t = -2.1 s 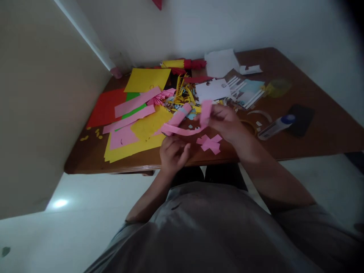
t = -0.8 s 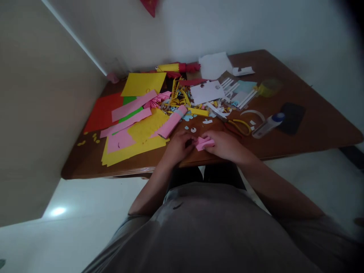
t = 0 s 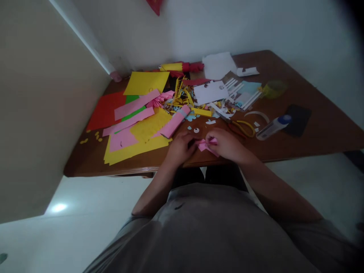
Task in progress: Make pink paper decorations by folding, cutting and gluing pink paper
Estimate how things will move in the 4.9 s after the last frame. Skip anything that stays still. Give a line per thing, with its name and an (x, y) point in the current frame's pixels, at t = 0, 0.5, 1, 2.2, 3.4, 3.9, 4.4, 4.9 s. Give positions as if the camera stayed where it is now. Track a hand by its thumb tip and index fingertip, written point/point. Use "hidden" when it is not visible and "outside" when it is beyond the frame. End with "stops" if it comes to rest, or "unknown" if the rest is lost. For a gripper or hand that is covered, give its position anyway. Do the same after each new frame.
long pink paper strip: (207, 142) (207, 140) (208, 133) (199, 136) (205, 135) (206, 135) (207, 139) (212, 140)
left hand: (198, 144)/(201, 141) (196, 145)/(198, 143) (195, 139)/(194, 131) (193, 139)/(192, 130) (189, 135)/(188, 132) (189, 136)/(188, 132) (202, 142)/(203, 137) (205, 146)/(207, 143)
right hand: (208, 144)/(208, 145) (206, 143)/(207, 144) (198, 136)/(202, 132) (199, 134)/(200, 134) (206, 134)/(207, 132) (207, 133)/(208, 133) (205, 137)/(207, 138) (210, 142)/(210, 142)

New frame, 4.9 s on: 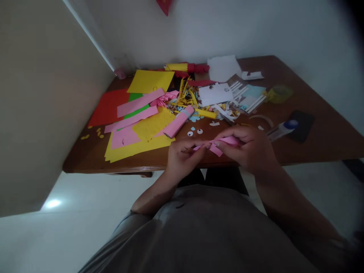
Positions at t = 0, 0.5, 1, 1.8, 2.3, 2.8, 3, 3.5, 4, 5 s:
long pink paper strip: (219, 141) (214, 150) (207, 147) (209, 151) (206, 151) (205, 156) (205, 156) (206, 156) (210, 155) (212, 126)
left hand: (211, 146)/(213, 144) (206, 140)/(206, 139) (207, 143)/(207, 142) (206, 142)/(206, 140) (204, 141)/(205, 139) (206, 142)/(205, 139) (205, 143)/(205, 141) (206, 143)/(206, 141) (209, 142)/(209, 138) (209, 132)/(208, 124)
right hand: (216, 143)/(216, 143) (224, 151)/(224, 157) (209, 148)/(210, 138) (210, 137)/(209, 134) (206, 135)/(205, 134) (204, 134)/(204, 134) (204, 136)/(207, 135) (207, 135)/(209, 136) (210, 133)/(212, 133) (227, 114)/(229, 115)

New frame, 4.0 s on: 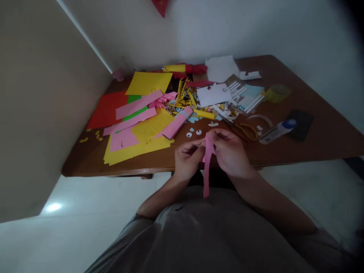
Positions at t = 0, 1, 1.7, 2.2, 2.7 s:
long pink paper strip: (208, 156) (210, 127) (198, 132) (197, 136) (199, 132)
left hand: (207, 143)/(207, 139) (207, 133)/(206, 125) (193, 127)/(200, 131) (199, 131)/(203, 132) (200, 135)/(194, 120)
right hand: (208, 134)/(210, 134) (225, 115)/(227, 116) (199, 147)/(194, 145) (201, 129)/(200, 124) (199, 126)/(199, 127)

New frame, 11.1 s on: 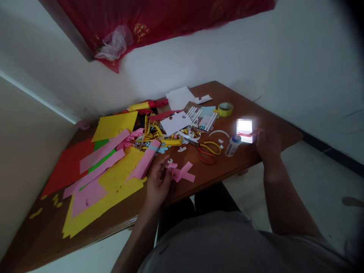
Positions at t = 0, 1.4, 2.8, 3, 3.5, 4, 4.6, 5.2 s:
right hand: (261, 131)/(250, 135) (255, 131)/(250, 127) (260, 131)/(249, 131) (260, 131)/(250, 131) (258, 131)/(248, 133) (259, 131)/(250, 132) (255, 130)/(251, 126) (252, 128)/(248, 122)

